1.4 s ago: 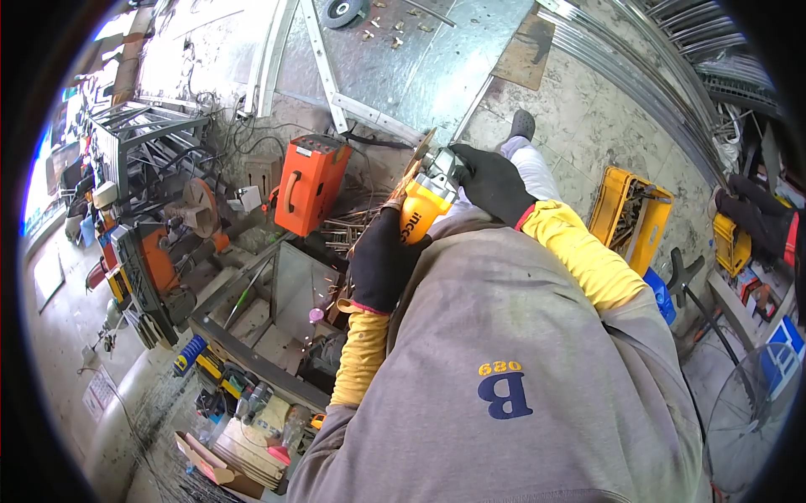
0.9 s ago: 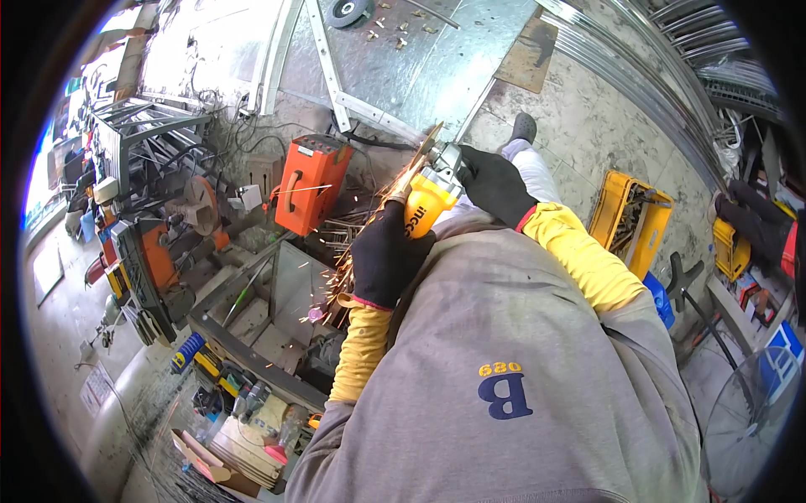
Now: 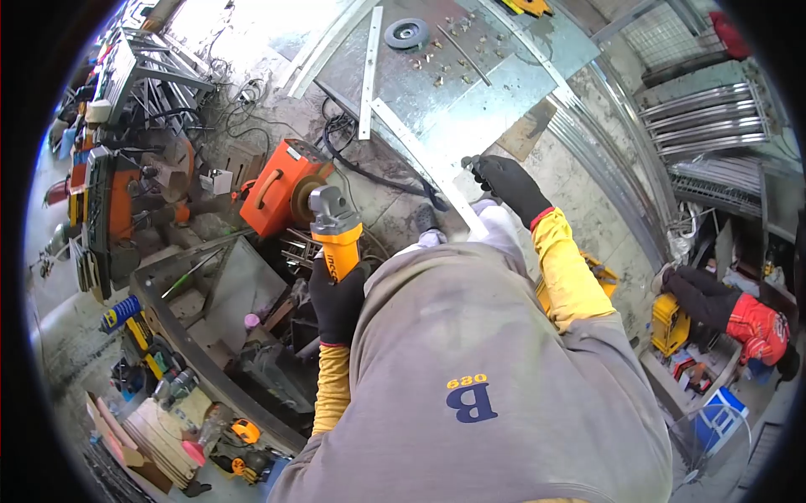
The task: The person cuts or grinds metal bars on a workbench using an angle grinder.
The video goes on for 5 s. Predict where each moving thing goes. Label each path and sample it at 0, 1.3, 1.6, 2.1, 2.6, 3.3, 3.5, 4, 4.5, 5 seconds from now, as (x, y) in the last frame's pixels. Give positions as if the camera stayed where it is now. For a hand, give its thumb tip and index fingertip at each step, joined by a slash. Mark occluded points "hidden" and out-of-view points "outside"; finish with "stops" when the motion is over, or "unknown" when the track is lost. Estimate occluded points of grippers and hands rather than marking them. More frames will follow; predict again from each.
yellow angle grinder: (338, 239) (319, 250) (324, 254) (343, 244) (368, 233) (388, 236) (391, 233) (395, 230) stops
flat silver metal bar with holes: (431, 167) (446, 145) (451, 160) (458, 175) (457, 187) (444, 189) stops
left hand: (359, 264)/(349, 258) (343, 272)/(333, 269) (346, 276)/(336, 271) (361, 270)/(346, 255) (383, 260)/(371, 243) (396, 263)/(372, 229) (399, 261)/(374, 226) (401, 257)/(379, 223) stops
right hand: (477, 161)/(472, 172) (458, 145)/(448, 131) (483, 168)/(465, 153) (491, 204)/(479, 181) (463, 185)/(469, 204) (459, 207)/(451, 192) stops

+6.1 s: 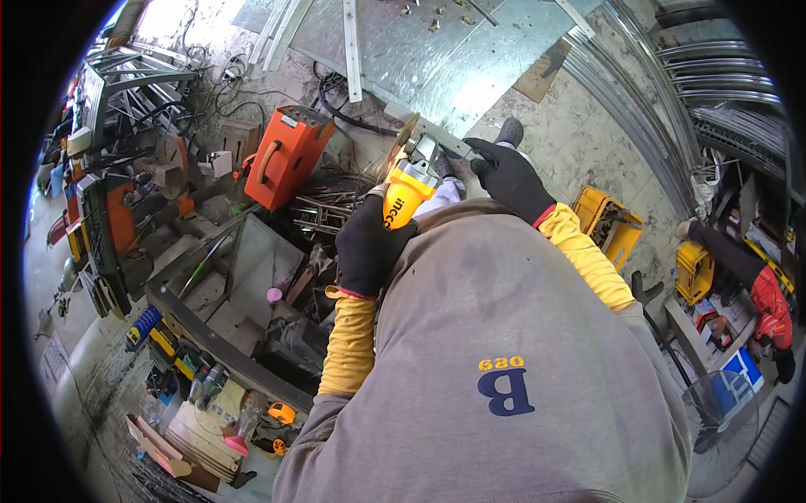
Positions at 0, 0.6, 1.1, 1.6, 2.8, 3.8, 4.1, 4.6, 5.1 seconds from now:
yellow angle grinder: (405, 192) (409, 191) (409, 188) (409, 187) (338, 223) (328, 230) (349, 249) (336, 248) (311, 254)
flat silver metal bar with holes: (453, 143) (454, 144) (454, 144) (454, 144) (493, 119) outside outside stops
flat silver metal bar with holes: (351, 31) (351, 31) (351, 31) (351, 31) (351, 31) (351, 31) (351, 31) (351, 31) (352, 14)
left hand: (415, 223)/(385, 186) (416, 224)/(387, 187) (415, 220)/(388, 185) (413, 219)/(388, 183) (366, 244)/(347, 238) (360, 236)/(353, 242) (383, 250)/(368, 258) (374, 250)/(363, 260) (341, 260)/(333, 264)
right hand: (478, 163)/(470, 143) (474, 164)/(469, 143) (474, 165)/(469, 145) (476, 166)/(469, 142) (526, 164)/(523, 135) (571, 4)/outside outside (400, 151)/(378, 117) (358, 83)/(347, 77)

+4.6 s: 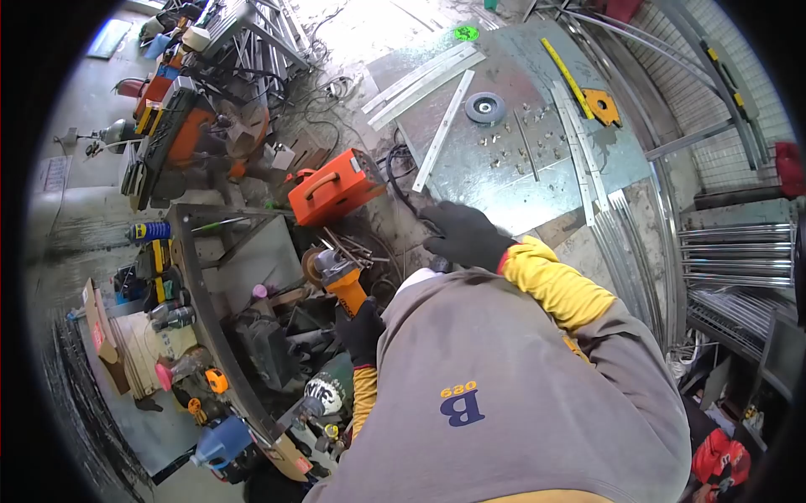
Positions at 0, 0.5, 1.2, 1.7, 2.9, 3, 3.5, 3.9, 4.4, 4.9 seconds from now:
yellow angle grinder: (345, 284) (323, 277) (329, 251) (342, 259) (388, 264) (389, 265) (401, 266) stops
flat silver metal bar with holes: (445, 128) (448, 125) (500, 225) (496, 222) (460, 236) (463, 236) (463, 247) stops
left hand: (371, 301)/(359, 304) (342, 295)/(334, 294) (341, 281)/(335, 277) (350, 285)/(344, 276) (387, 289)/(382, 257) (387, 290)/(382, 256) (396, 289)/(391, 252) (399, 287)/(397, 251) stops
right hand: (426, 244)/(425, 213) (424, 181)/(420, 172) (554, 289)/(533, 278) (510, 248)/(516, 247) (473, 270)/(475, 256) (472, 270)/(471, 260) (470, 271)/(478, 256) stops

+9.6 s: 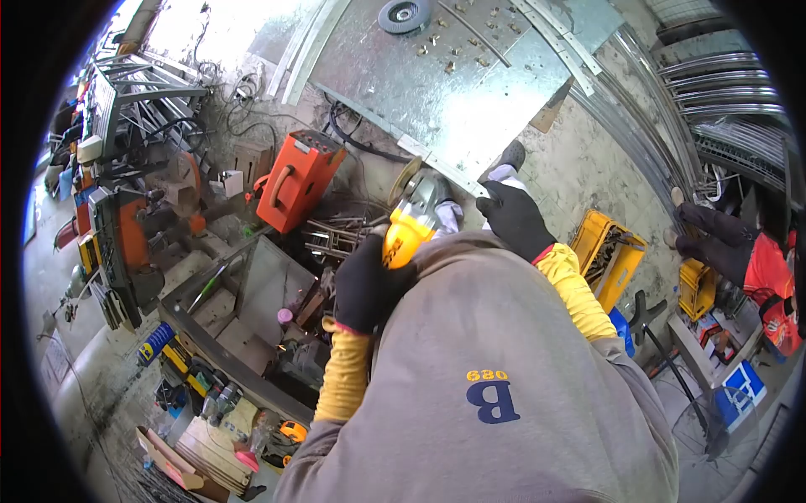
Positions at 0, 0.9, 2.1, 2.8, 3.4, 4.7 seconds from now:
yellow angle grinder: (409, 230) (348, 239) (406, 230) (404, 231) (409, 227) (409, 225)
flat silver metal bar with holes: (465, 180) (460, 149) (428, 161) stops
left hand: (413, 266)/(386, 229) (364, 265)/(357, 256) (414, 258)/(388, 223) stops
right hand: (482, 199)/(483, 184) (512, 150)/(517, 132) (476, 201)/(469, 196) stops

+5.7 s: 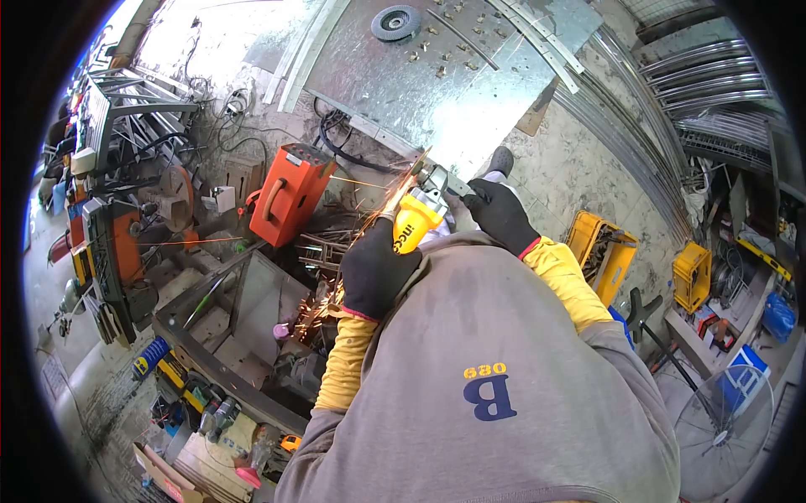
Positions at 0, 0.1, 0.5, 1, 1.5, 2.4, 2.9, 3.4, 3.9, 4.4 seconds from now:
yellow angle grinder: (414, 216) (416, 216) (414, 220) (419, 216) (366, 241) (317, 248) (323, 193) (436, 142) (434, 159) (409, 175)
flat silver metal bar with holes: (419, 160) (419, 160) (419, 162) (427, 165) (432, 164) (436, 149) (394, 190) (217, 446) stops
left hand: (419, 251)/(395, 225) (420, 251)/(396, 228) (418, 257)/(393, 236) (420, 249)/(399, 219) (385, 262)/(352, 240) (341, 266)/(325, 261) (349, 220)/(324, 207) (408, 231)/(391, 216) (424, 233)/(402, 204) (427, 234)/(423, 195)
right hand: (469, 201)/(467, 186) (470, 200)/(468, 183) (469, 205)/(461, 196) (466, 201)/(469, 190) (471, 191)/(474, 201) (688, 154)/(715, 158) (410, 192)/(401, 177) (415, 167)/(410, 148) (420, 187)/(408, 167) (394, 224)/(384, 200)

